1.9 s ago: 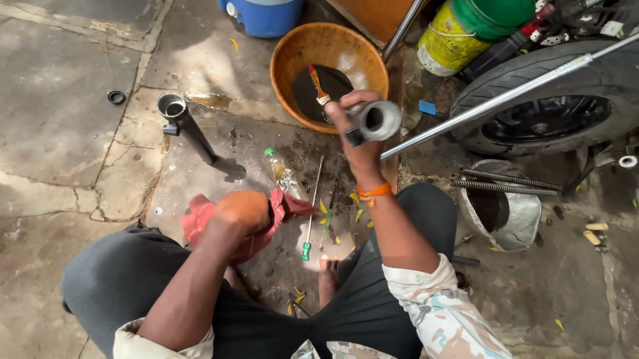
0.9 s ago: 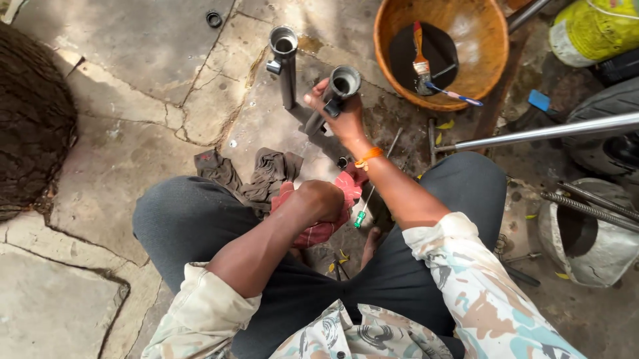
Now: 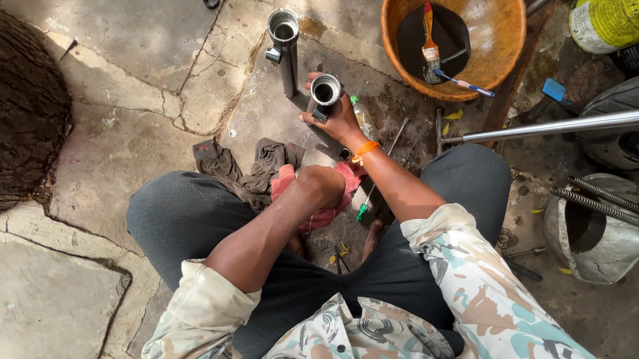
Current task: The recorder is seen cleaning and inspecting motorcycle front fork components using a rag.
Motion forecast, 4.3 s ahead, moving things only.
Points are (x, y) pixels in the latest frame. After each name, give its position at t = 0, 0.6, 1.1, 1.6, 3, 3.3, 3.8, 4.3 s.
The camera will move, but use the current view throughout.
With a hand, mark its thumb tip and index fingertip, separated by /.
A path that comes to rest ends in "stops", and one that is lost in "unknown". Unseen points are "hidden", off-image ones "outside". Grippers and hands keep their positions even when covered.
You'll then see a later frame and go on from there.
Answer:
black fork outer tube with silver rim: (323, 102) (327, 105) (328, 97) (324, 92) (315, 118) (325, 119) (330, 124) (334, 126)
left hand: (329, 199)/(327, 195) (330, 196)/(328, 191) (335, 197)/(331, 193) (338, 197)/(328, 192) (341, 223)/(341, 217) (347, 227)/(346, 218) (342, 223)/(340, 213) (336, 219)/(336, 212)
right hand: (300, 120)/(309, 78) (306, 123)/(319, 74) (311, 110)/(320, 81) (309, 115)/(319, 83) (300, 133)/(302, 116) (313, 134)/(318, 116) (315, 138)/(318, 114) (314, 145)/(326, 101)

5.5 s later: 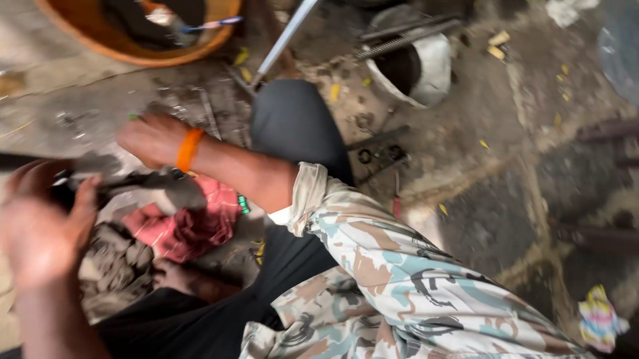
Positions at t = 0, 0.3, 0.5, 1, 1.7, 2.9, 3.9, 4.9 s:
black fork outer tube with silver rim: (85, 187) (111, 184) (141, 171) (194, 110) outside outside stops
red rag with white stripes: (188, 221) (188, 221) (188, 221) (188, 221) (188, 221) (159, 221) (95, 227) outside
pair of small silver metal sleeves: hidden hidden hidden hidden hidden hidden (378, 139) (72, 219)
left hand: (96, 184)/(66, 175) (69, 196)/(79, 202) (75, 192)/(80, 200) (115, 184)/(52, 166) outside (117, 212)/(109, 224) (46, 247)/(36, 263) outside
right hand: (155, 146)/(147, 143) (168, 96)/(153, 45) (321, 81)/(327, 54) (364, 117)/(366, 108) (339, 67)/(339, 50) (402, 138)/(408, 129) (369, 139)/(379, 131) (80, 234)/(32, 211)

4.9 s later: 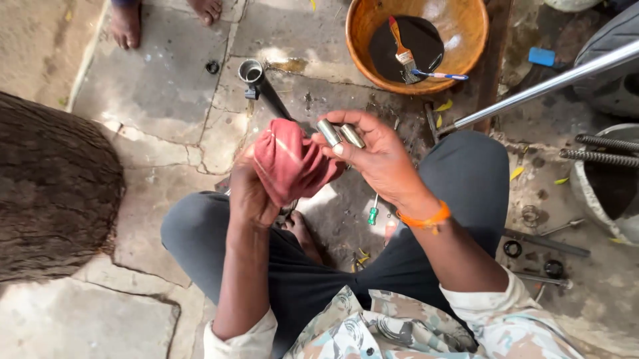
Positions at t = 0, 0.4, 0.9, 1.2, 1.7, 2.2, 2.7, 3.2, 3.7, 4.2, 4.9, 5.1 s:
red rag with white stripes: (292, 160) (284, 153) (296, 177) (308, 170) (300, 173) (285, 169) (286, 166) (286, 171) (282, 149) (283, 147) (282, 150) (286, 151)
pair of small silver metal sleeves: (339, 135) hidden hidden hidden (290, 162) (295, 165) (301, 162) (312, 154) (322, 132) (337, 155) (316, 139) (318, 138)
left hand: (269, 143)/(285, 127) (304, 158)/(309, 128) (268, 139)/(288, 146) (286, 148)/(294, 134) (260, 140)/(281, 135) (287, 145)/(302, 149) (291, 149)/(303, 150) (293, 153)/(303, 156) (302, 148)/(303, 140) (312, 162)/(311, 151) (289, 146)/(301, 151) (294, 144)/(305, 148)
right hand: (337, 145)/(328, 119) (301, 175)/(288, 121) (324, 199)/(318, 185) (315, 164)/(306, 146) (334, 140)/(315, 139) (309, 166)/(305, 151) (299, 171)/(294, 150) (314, 155)/(311, 142) (324, 144)/(326, 126) (331, 138)/(328, 138) (316, 145)/(311, 128) (319, 142)/(320, 135)

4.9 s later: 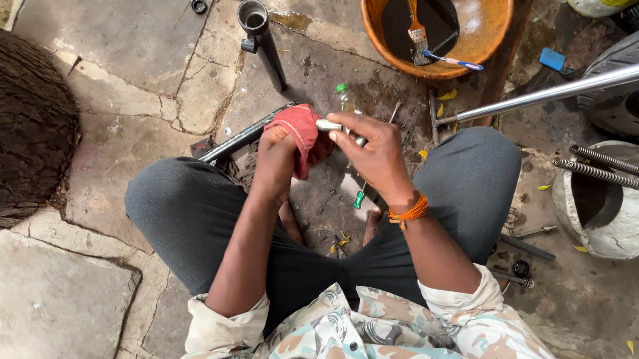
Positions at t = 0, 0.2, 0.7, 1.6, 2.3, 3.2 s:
pair of small silver metal sleeves: (334, 128) (333, 126) (349, 119) (333, 126) (337, 124) (346, 137)
left hand: (302, 130)/(314, 137) (306, 129)/(317, 135) (324, 148)/(331, 139) (317, 131)/(321, 119) (315, 125)/(324, 134) (312, 133)/(321, 145)
right hand: (333, 133)/(330, 114) (335, 130)/(335, 122) (366, 107)/(346, 111) (369, 118)/(362, 116) (335, 128)/(337, 123) (341, 118)/(342, 138)

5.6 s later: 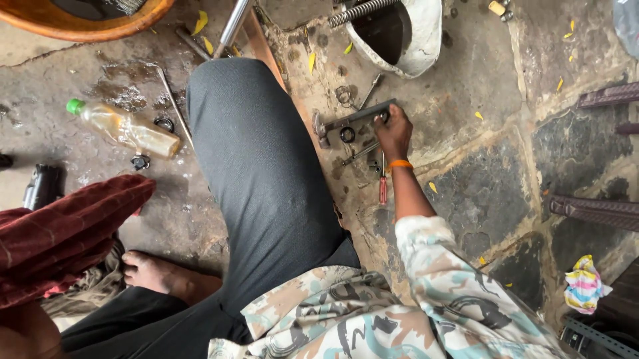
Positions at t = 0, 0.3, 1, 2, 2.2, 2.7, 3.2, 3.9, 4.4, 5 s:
red rag with white stripes: hidden (63, 235) (53, 246) (51, 248) (52, 245) (35, 239) (55, 257) (14, 292) (6, 296) outside
black rubber fork seal: (382, 117) (368, 87) hidden hidden hidden hidden (196, 221) (162, 226) (139, 230) (121, 248)
black rubber fork seal: (347, 135) (347, 135) hidden (346, 127) (326, 132) (263, 146) (79, 189) (25, 285) outside outside
right hand: (377, 116)/(391, 103) (359, 92)/(371, 79) (335, 115)/(343, 101) (337, 133)/(348, 124) (329, 126)/(338, 115) (339, 107)/(345, 91) (115, 186)/(74, 162) (84, 246)/(72, 246) (74, 235)/(41, 219) outside

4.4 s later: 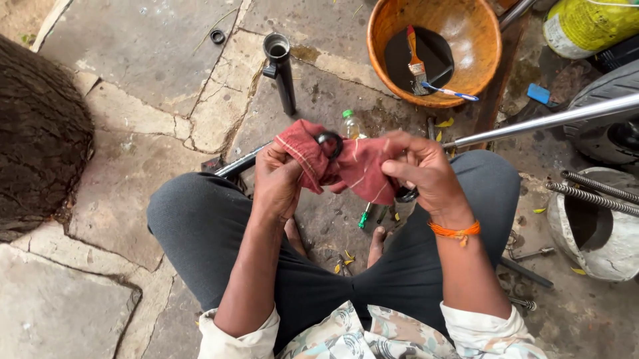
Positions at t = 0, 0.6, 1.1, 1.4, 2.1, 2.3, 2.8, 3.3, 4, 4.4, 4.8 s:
red rag with white stripes: (339, 165) (322, 153) (347, 156) (338, 166) (335, 163) (327, 171) (332, 170) (332, 172) (325, 176) (328, 170) (319, 160)
black rubber fork seal: (405, 193) (400, 193) (396, 193) (382, 196) (353, 203) (354, 204) (359, 201) (352, 207) hidden hidden hidden
black rubber fork seal: (329, 145) (337, 144) (345, 146) (348, 153) (344, 140) (338, 146) (344, 144) (343, 144) (333, 153) (348, 159) hidden
left hand: (316, 148)/(319, 130) (325, 156)/(316, 129) (332, 159)/(331, 132) (336, 161)/(334, 142) (327, 153)/(328, 137) (317, 145)/(321, 138) (334, 158)/(329, 132) (332, 155)/(332, 134) (314, 148)/(317, 133) (331, 163)/(339, 146) (327, 154)/(330, 144)
right hand: (388, 168)/(385, 150) (348, 153)/(352, 142) (407, 151)/(391, 155) (362, 165)/(357, 136) (344, 162)/(353, 133) (351, 157)/(341, 159) (366, 148)/(353, 153) (357, 155)/(347, 162) (353, 162)/(365, 131) (338, 181)/(343, 137) (337, 173)/(339, 143)

